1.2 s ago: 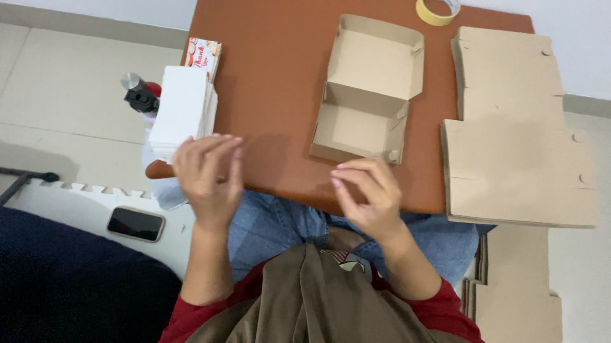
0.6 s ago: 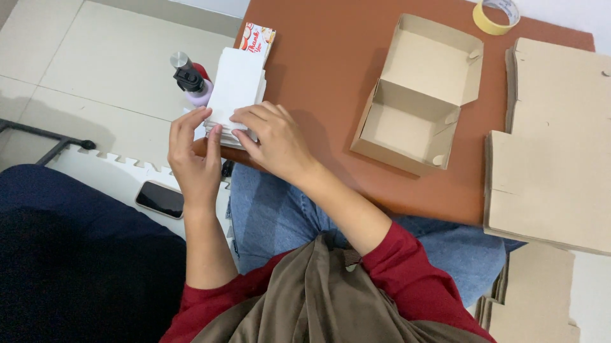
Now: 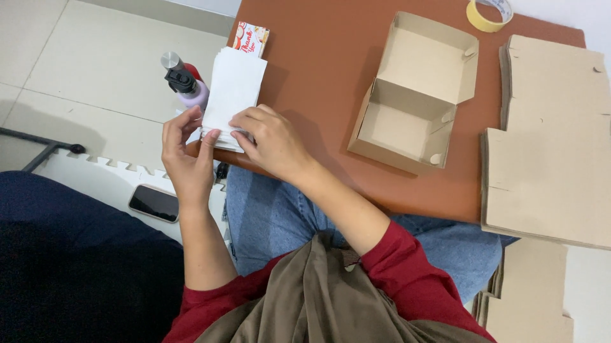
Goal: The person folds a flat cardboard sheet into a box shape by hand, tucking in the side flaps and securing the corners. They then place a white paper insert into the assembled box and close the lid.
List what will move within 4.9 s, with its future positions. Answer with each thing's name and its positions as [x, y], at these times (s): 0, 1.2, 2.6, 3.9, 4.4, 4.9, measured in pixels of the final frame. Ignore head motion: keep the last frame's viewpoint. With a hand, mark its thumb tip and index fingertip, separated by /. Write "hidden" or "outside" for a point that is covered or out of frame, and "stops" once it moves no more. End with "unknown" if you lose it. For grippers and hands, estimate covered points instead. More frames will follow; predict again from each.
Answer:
brown cardboard box with hinged lid: [413, 98] [413, 98] [413, 98] [415, 100] [419, 96] [413, 120]
white paper insert: [234, 92] [231, 90] [402, 135] [406, 129] stops
left hand: [216, 127]/[196, 110] [221, 126]/[187, 94] [377, 112]/[379, 114] [393, 45]/[376, 47] [382, 57]/[381, 58] [367, 94]/[387, 66]
right hand: [236, 132]/[232, 126] [254, 119]/[250, 120] [422, 130]/[421, 131] [484, 76]/[488, 85] [483, 87]/[504, 73] [471, 127]/[470, 99]

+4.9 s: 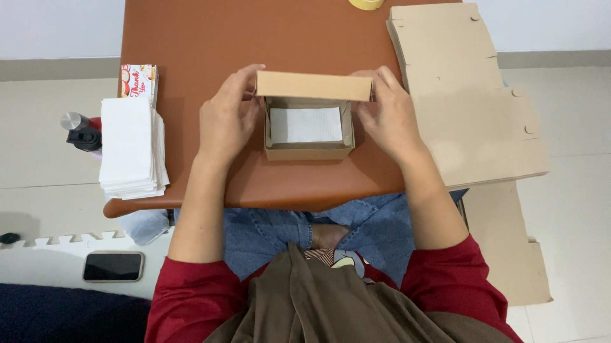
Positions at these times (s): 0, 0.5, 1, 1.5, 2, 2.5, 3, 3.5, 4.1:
brown cardboard box with hinged lid: [311, 113] [312, 119] [310, 118] [308, 118] [308, 116] [252, 75] [180, 7] outside outside
left hand: [256, 102]/[261, 71] [256, 113]/[268, 91] [271, 164]/[271, 116] [291, 174]/[267, 133] [282, 149]/[268, 134] [218, 108]/[214, 103] [138, 33]/[140, 21] [126, 10]/[127, 3] [122, 2]/outside
right hand: [364, 104]/[351, 80] [368, 122]/[348, 93] [351, 148]/[346, 113] [340, 156]/[341, 121] [343, 144]/[338, 127] [293, 95]/[288, 85] [224, 23]/[210, 8] outside [209, 1]/outside

